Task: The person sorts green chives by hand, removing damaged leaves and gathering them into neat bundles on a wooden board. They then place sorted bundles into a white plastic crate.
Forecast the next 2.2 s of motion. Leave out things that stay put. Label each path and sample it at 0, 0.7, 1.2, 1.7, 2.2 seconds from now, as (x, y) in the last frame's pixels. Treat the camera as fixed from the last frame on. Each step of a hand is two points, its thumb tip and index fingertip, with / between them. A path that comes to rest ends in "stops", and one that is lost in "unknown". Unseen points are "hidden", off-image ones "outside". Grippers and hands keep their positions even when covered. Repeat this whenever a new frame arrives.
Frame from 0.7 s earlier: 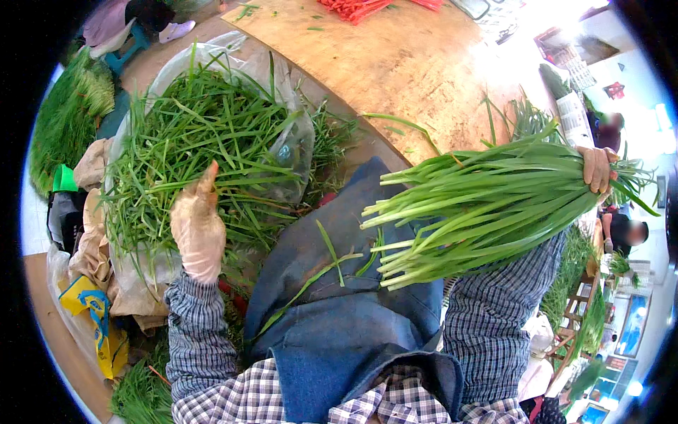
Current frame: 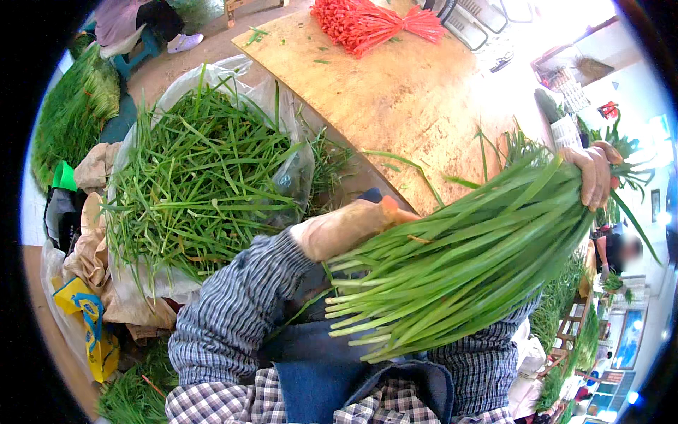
bunch of green chives: (487, 249) (485, 209) (489, 209) (493, 200) (479, 203)
left hand: (397, 207)/(421, 226) (401, 207)/(416, 188) (444, 138)/(463, 118) (542, 88)/(541, 107) (201, 121)/(197, 100)
right hand: (618, 188)/(620, 164) (583, 151)/(582, 137) (586, 157)/(583, 140) (587, 168)/(584, 129) (565, 160)/(559, 127)

